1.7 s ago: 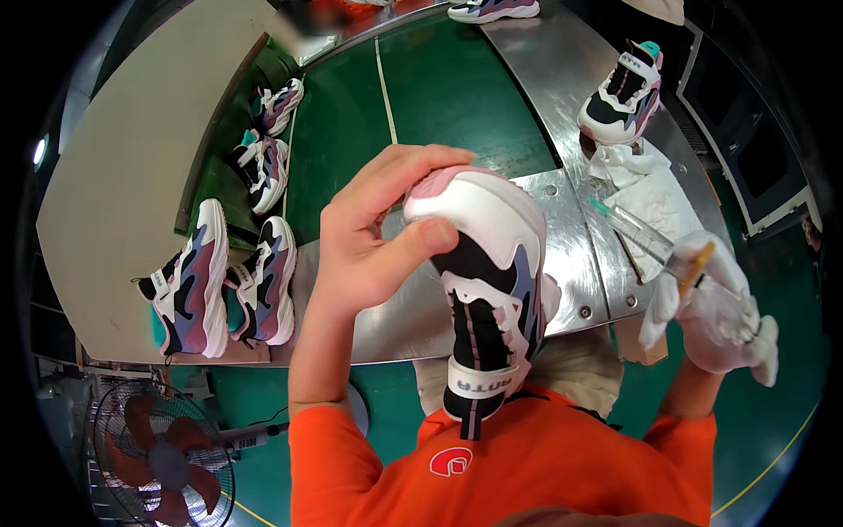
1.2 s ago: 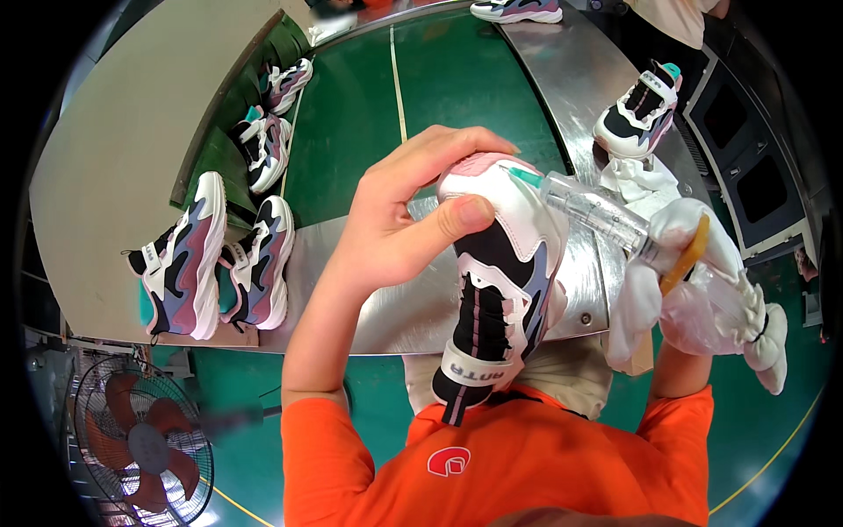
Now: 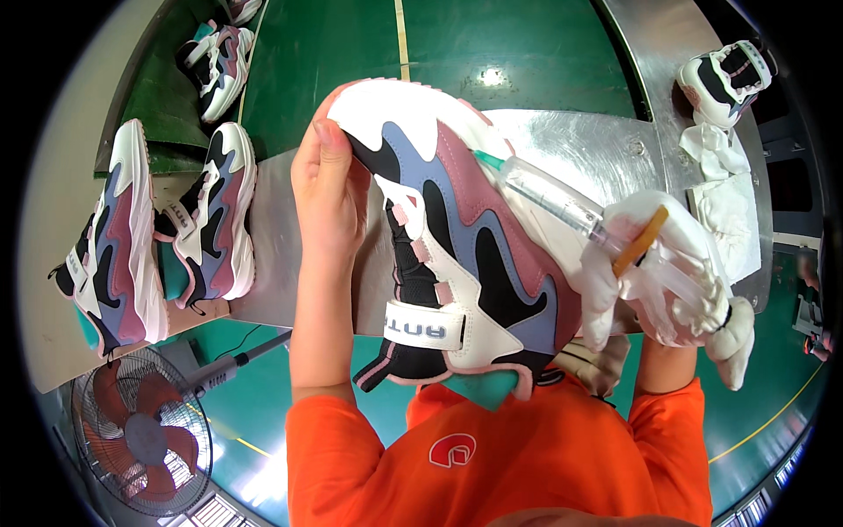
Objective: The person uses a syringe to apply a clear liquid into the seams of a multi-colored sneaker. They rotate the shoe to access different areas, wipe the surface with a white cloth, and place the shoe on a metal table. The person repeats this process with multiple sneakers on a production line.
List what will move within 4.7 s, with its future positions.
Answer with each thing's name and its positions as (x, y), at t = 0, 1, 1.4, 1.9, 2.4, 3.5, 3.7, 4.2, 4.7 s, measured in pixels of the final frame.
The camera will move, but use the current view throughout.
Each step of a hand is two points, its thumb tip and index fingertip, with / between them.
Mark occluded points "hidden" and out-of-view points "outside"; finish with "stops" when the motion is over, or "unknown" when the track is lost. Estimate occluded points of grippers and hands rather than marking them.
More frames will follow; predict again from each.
multi-colored sneaker: (450, 237) (457, 246) (460, 244) (413, 246) (397, 207) (426, 251) (424, 249) (431, 255) (446, 264)
clear syringe with green tip: (599, 227) (654, 316) (666, 315) (665, 303) (661, 286) (647, 300) (641, 293) (647, 305) (654, 308)
left hand: (324, 121)/(361, 87) (316, 116)/(360, 100) (313, 121)/(351, 109) (295, 116)/(336, 139) (285, 114)/(313, 133) (350, 327)/(370, 312) (349, 331)/(370, 317) (373, 354)/(393, 337) (413, 379)/(423, 357)
right hand: (690, 266)/(582, 227) (735, 369)/(646, 302) (730, 372)/(652, 301) (724, 377)/(657, 289) (712, 376)/(653, 278) (684, 371)/(631, 295) (677, 361)/(628, 292) (667, 349)/(630, 292) (673, 338)/(636, 291)

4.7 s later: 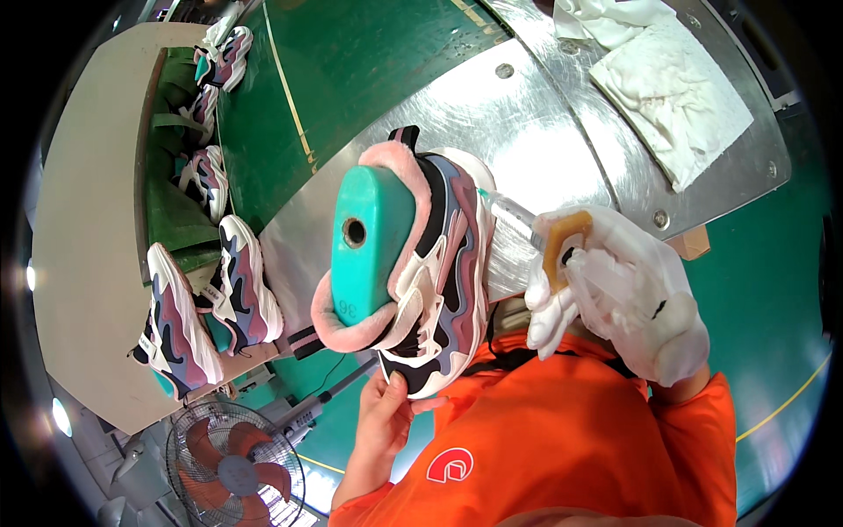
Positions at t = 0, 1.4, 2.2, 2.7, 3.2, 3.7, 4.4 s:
multi-colored sneaker: (406, 263) (392, 241) (373, 223) (335, 228) (361, 241) (343, 251) (371, 251)
clear syringe with green tip: (551, 237) (585, 145) (518, 1) (710, 131) outside (636, 16) (550, 49)
left hand: (393, 370)/(417, 351) (401, 283)/(314, 223) (350, 247)/(284, 182) (312, 273)/(313, 269) (388, 291)/(304, 280) (313, 285)/(307, 266) (355, 295)/(321, 254)
right hand: (585, 268)/(531, 225) (550, 269)/(567, 131) (495, 61)/outside (662, 493)/(633, 7) (233, 132)/outside (535, 200)/outside (560, 226)/(479, 97)

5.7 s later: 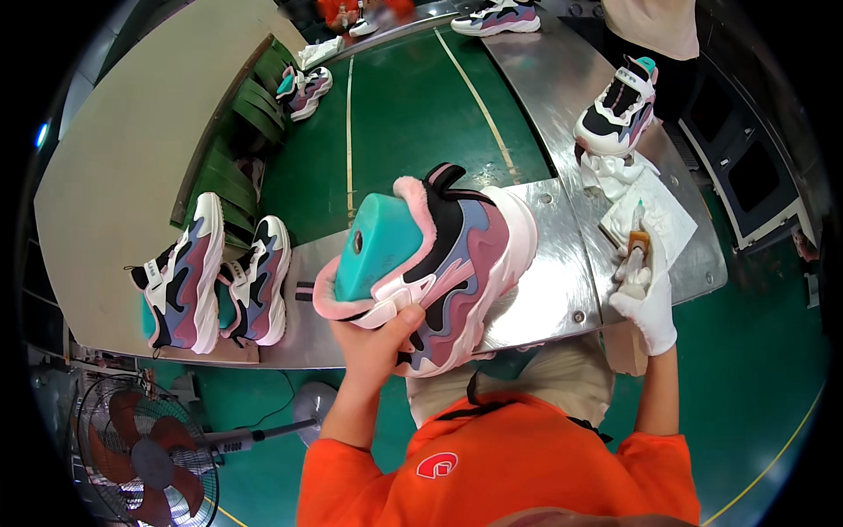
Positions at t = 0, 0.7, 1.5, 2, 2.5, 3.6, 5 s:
multi-colored sneaker: (432, 270) (462, 268) (455, 273) (441, 196) (422, 108) (444, 127) (444, 127)
clear syringe with green tip: (637, 250) (576, 245) (555, 239) (603, 248) (636, 258) (638, 251) (629, 263)
multi-colored sneaker: (618, 111) (618, 111) (618, 111) (618, 111) (618, 111) (622, 114) (662, 387)
left hand: (414, 305)/(355, 259) (435, 283)/(414, 241) (425, 289)/(407, 249) (406, 196)/(393, 181) (416, 96)/(397, 97) (598, 137)/(562, 112) (531, 291)/(548, 267)
right hand: (612, 298)/(635, 227) (563, 315)/(548, 257) (552, 306)/(540, 253) (569, 314)/(606, 222) (589, 307)/(635, 240) (597, 290)/(639, 235) (587, 304)/(638, 255)

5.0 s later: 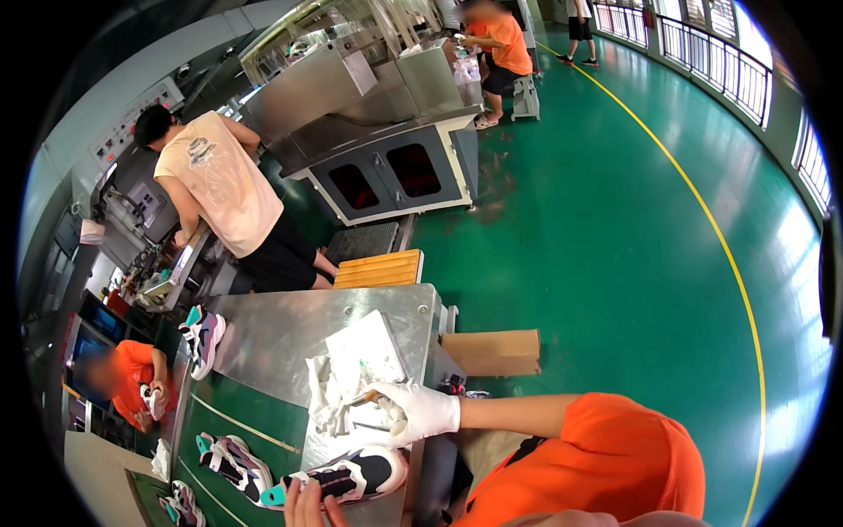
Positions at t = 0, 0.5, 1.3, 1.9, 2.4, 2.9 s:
multi-colored sneaker: (342, 480) (345, 480) (345, 492) (345, 494) (348, 494) (337, 511)
left hand: (320, 495)/(307, 483) (331, 497)/(280, 471) (347, 516)/(288, 502) (342, 521)/(293, 507) (346, 524)/(295, 513) outside
right hand: (390, 440)/(371, 385) (390, 438)/(371, 381) (393, 442)/(374, 386) (394, 439)/(374, 382) (397, 440)/(378, 380) (409, 428)/(380, 376)

